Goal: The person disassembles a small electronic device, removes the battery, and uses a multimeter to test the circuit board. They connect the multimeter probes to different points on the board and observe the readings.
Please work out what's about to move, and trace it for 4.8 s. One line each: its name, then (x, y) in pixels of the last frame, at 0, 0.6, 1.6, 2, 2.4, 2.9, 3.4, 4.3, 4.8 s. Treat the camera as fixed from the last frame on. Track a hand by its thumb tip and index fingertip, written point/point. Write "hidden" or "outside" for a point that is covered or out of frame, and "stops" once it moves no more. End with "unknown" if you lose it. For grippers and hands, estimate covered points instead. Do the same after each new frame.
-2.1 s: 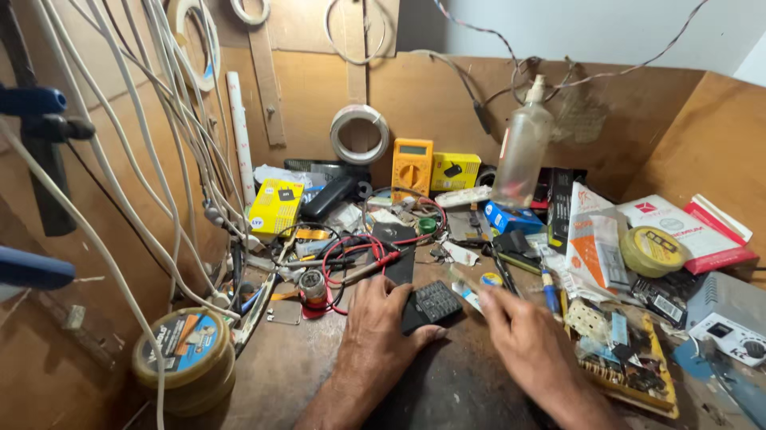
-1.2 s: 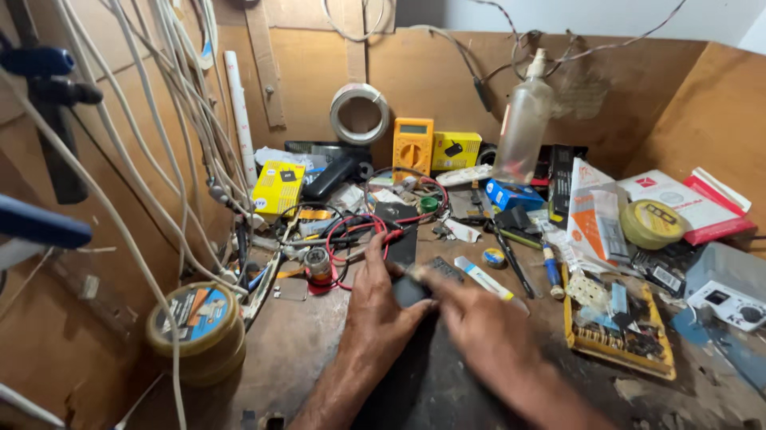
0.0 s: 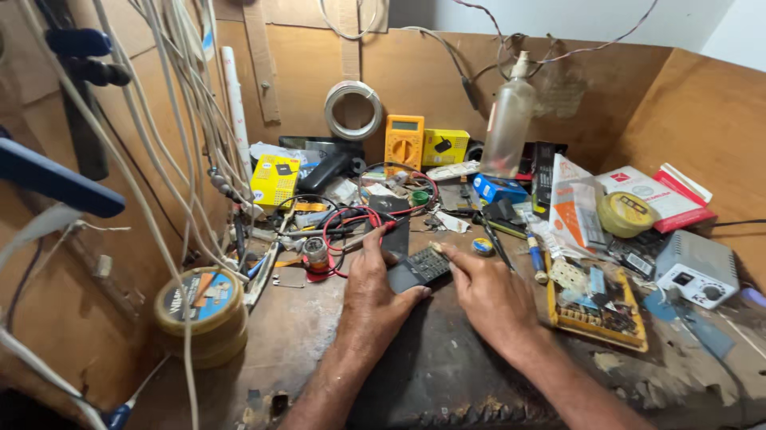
black keypad mobile phone: (419, 271) (410, 273) (438, 270) (436, 274) stops
green and white toothbrush: (455, 265) (431, 275) (478, 270) (456, 301) (457, 281) (448, 287) (466, 271) (481, 286) (469, 279)
left hand: (426, 295)/(385, 229) (419, 292)/(383, 228) (436, 287)/(424, 235) (432, 291)/(416, 238) (433, 294)/(410, 231) (432, 302)/(386, 223) (435, 306)/(389, 228) (431, 300)/(393, 231) (428, 299)/(408, 237)
right hand: (447, 274)/(434, 250) (440, 275)/(428, 251) (467, 279)/(458, 251) (465, 297)/(454, 267) (455, 294)/(445, 259) (445, 290)/(429, 255) (459, 291)/(447, 263) (474, 302)/(464, 265) (467, 287)/(454, 251)

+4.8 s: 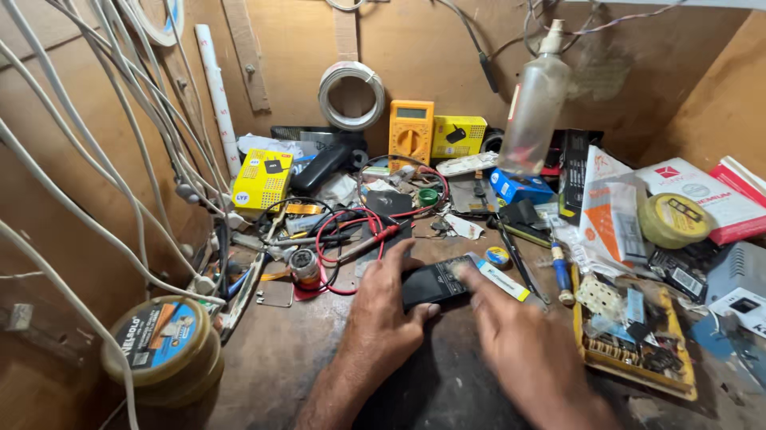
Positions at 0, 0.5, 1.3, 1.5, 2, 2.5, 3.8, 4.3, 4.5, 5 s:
black keypad mobile phone: (436, 283) (436, 285) (437, 285) (439, 266) (420, 251) (435, 290) (436, 304) (435, 306) (433, 294) (438, 284)
green and white toothbrush: (479, 291) (471, 295) (484, 281) (494, 281) (516, 276) (560, 258) hidden (534, 282) stops
flat metal pry tool with blue, white and yellow label: (506, 282) (506, 282) (506, 282) (506, 282) (506, 282) (506, 282) (486, 267) (487, 282) (487, 288) (514, 308)
left hand: (431, 311)/(410, 242) (432, 311)/(417, 246) (432, 309)/(420, 241) (424, 299)/(418, 240) (392, 228)/(386, 222) (452, 256)/(436, 238) (431, 280)/(416, 264) (433, 276)/(417, 252) (429, 276)/(409, 260) (437, 287)/(414, 244)
right hand: (476, 300)/(463, 258) (471, 300)/(459, 260) (475, 289)/(469, 258) (494, 289)/(494, 256) (507, 284)/(517, 265) (479, 281)/(500, 263) (487, 302)/(493, 296) (478, 314)/(480, 307) (481, 295)/(490, 293) (485, 291)/(492, 287)

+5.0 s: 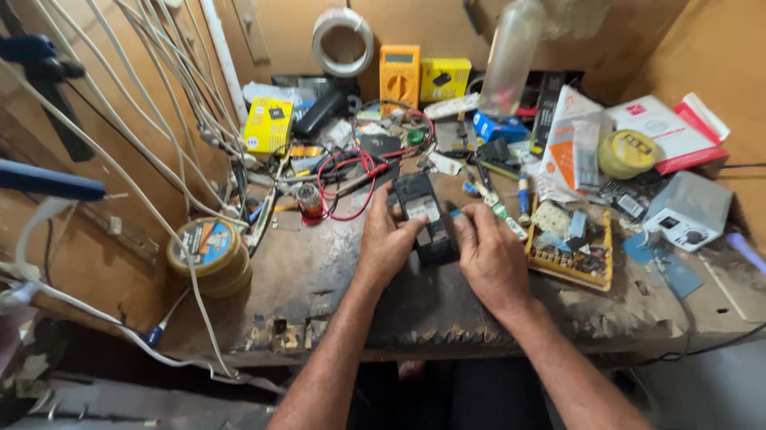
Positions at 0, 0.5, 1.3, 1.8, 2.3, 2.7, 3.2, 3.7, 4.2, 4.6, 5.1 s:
flat metal pry tool with blue, white and yellow label: (462, 222) (474, 221) (458, 213) (446, 215) (439, 217) (450, 220) (455, 220) (460, 196) (454, 179) (453, 197) (448, 197)
left hand: (424, 219)/(404, 182) (426, 213)/(411, 179) (423, 220)/(407, 175) (425, 222)/(408, 180) (427, 221)/(410, 181) (427, 221)/(410, 179) (424, 222)/(409, 182) (427, 201)/(418, 166) (429, 193)/(414, 164) (422, 201)/(416, 172) (418, 203)/(412, 176)
right hand: (460, 219)/(467, 216) (476, 219)/(482, 216) (453, 215)/(455, 211) (446, 214)/(449, 204) (445, 214)/(449, 206) (448, 213)/(453, 202) (450, 216)/(456, 205) (458, 198)/(463, 185) (450, 177)/(456, 167) (450, 196)/(454, 182) (442, 199)/(446, 184)

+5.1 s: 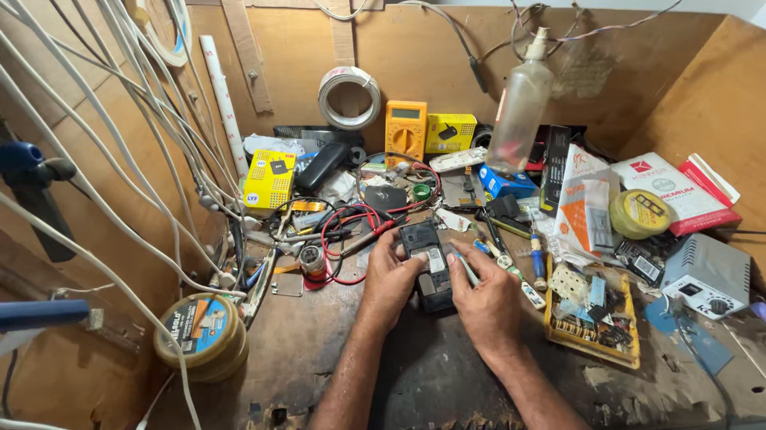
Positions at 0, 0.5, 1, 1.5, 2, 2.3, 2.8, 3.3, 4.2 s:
black keypad mobile phone: (430, 266) (425, 265) (430, 267) (428, 264) (426, 261) (424, 259) (424, 259) (421, 259) (416, 252)
flat metal pry tool with blue, white and yellow label: (463, 264) (459, 258) (455, 252) (460, 261) (474, 272) (469, 278) (467, 278) (451, 267) (481, 264)
left hand: (424, 256)/(417, 227) (425, 255)/(417, 229) (423, 255)/(416, 228) (422, 255)/(414, 231) (417, 251)/(411, 226) (415, 248)/(406, 223) (415, 248)/(404, 224) (415, 249)/(401, 227) (405, 238)/(409, 226)
right hand: (451, 256)/(455, 240) (447, 258)/(449, 244) (452, 253)/(449, 249) (445, 252)/(448, 239) (462, 265)/(464, 251) (456, 269)/(458, 255) (455, 268)/(456, 254) (450, 266)/(451, 255) (470, 261)/(465, 262)

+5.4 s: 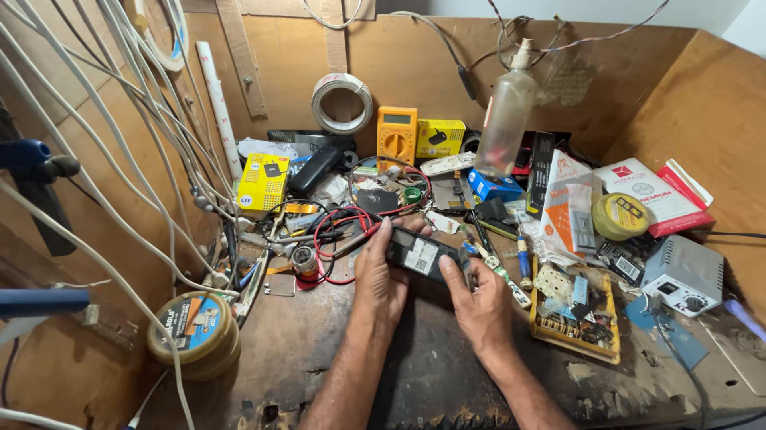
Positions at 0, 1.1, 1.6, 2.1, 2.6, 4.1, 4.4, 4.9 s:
black keypad mobile phone: (425, 258) (417, 275) (417, 277) (415, 277) (420, 276) (415, 283) (422, 281) (416, 277)
flat metal pry tool with blue, white and yellow label: (468, 271) (438, 250) (432, 251) (418, 246) (429, 244) hidden (430, 250) (459, 290)
left hand: (385, 221)/(399, 220) (375, 224)/(409, 226) (378, 225)/(411, 226) (378, 225)/(412, 227) (377, 226)/(413, 229) (376, 227)/(413, 230) (381, 226)/(414, 236) (374, 218)/(408, 227)
right hand: (444, 261)/(459, 291) (423, 249)/(426, 229) (425, 250)/(425, 234) (422, 255)/(418, 234) (424, 250)/(423, 243) (421, 255)/(420, 245) (426, 251)/(425, 243) (449, 280)/(458, 281)

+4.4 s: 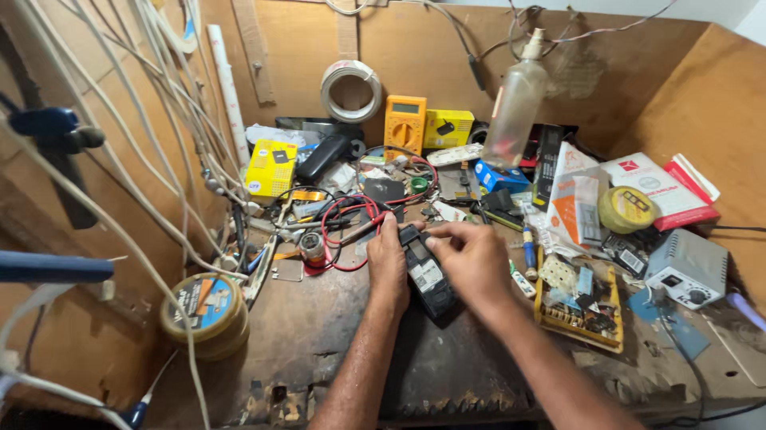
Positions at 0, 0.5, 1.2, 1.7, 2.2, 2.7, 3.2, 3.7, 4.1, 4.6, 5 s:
black keypad mobile phone: (426, 271) (420, 267) (409, 235) (427, 248) (430, 250) (429, 251) (422, 250) (409, 247) (403, 247) stops
flat metal pry tool with blue, white and yellow label: (436, 240) (464, 280) (468, 244) (467, 213) (465, 214) (463, 214) (472, 220) (459, 264) (453, 264) (438, 255) (448, 272)
left hand: (386, 216)/(418, 227) (379, 208)/(413, 218) (390, 200)/(422, 211) (415, 206)/(443, 225) (419, 209)/(445, 234) (420, 212)/(445, 237) (407, 209)/(440, 230) (364, 206)/(408, 206) (357, 211)/(406, 207) stops
right hand: (431, 241)/(431, 233) (454, 269)/(463, 272) (463, 243)/(468, 245) (460, 214)/(460, 206) (460, 220)/(457, 209) (462, 219)/(462, 212) (470, 216)/(468, 211) (453, 258)/(454, 254) (443, 260)/(445, 250) (441, 263)/(443, 251) (440, 260)/(437, 258)

